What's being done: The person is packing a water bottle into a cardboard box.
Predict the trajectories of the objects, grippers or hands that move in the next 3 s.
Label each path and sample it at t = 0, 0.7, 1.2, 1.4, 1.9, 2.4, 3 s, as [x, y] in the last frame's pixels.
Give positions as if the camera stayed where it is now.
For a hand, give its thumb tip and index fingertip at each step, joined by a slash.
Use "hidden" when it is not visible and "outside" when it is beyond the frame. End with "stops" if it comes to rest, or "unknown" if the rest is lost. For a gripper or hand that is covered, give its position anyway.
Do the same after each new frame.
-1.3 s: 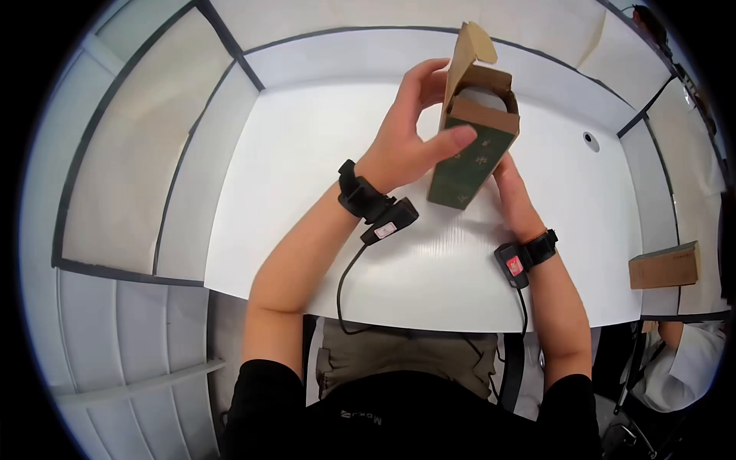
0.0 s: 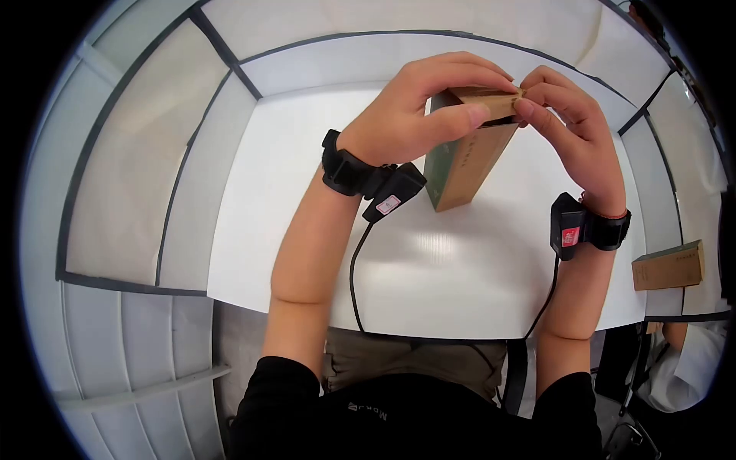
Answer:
left hand: [473, 108]/[511, 95] [487, 128]/[508, 99] [492, 136]/[511, 97] [492, 137]/[511, 99] [492, 125]/[505, 94] [500, 130]/[511, 107] [499, 127]/[514, 120]
right hand: [518, 108]/[522, 117] [515, 113]/[519, 116] [516, 100]/[514, 111] [515, 109]/[514, 115] [509, 110]/[503, 91] [516, 111]/[506, 96] [506, 113]/[488, 84]

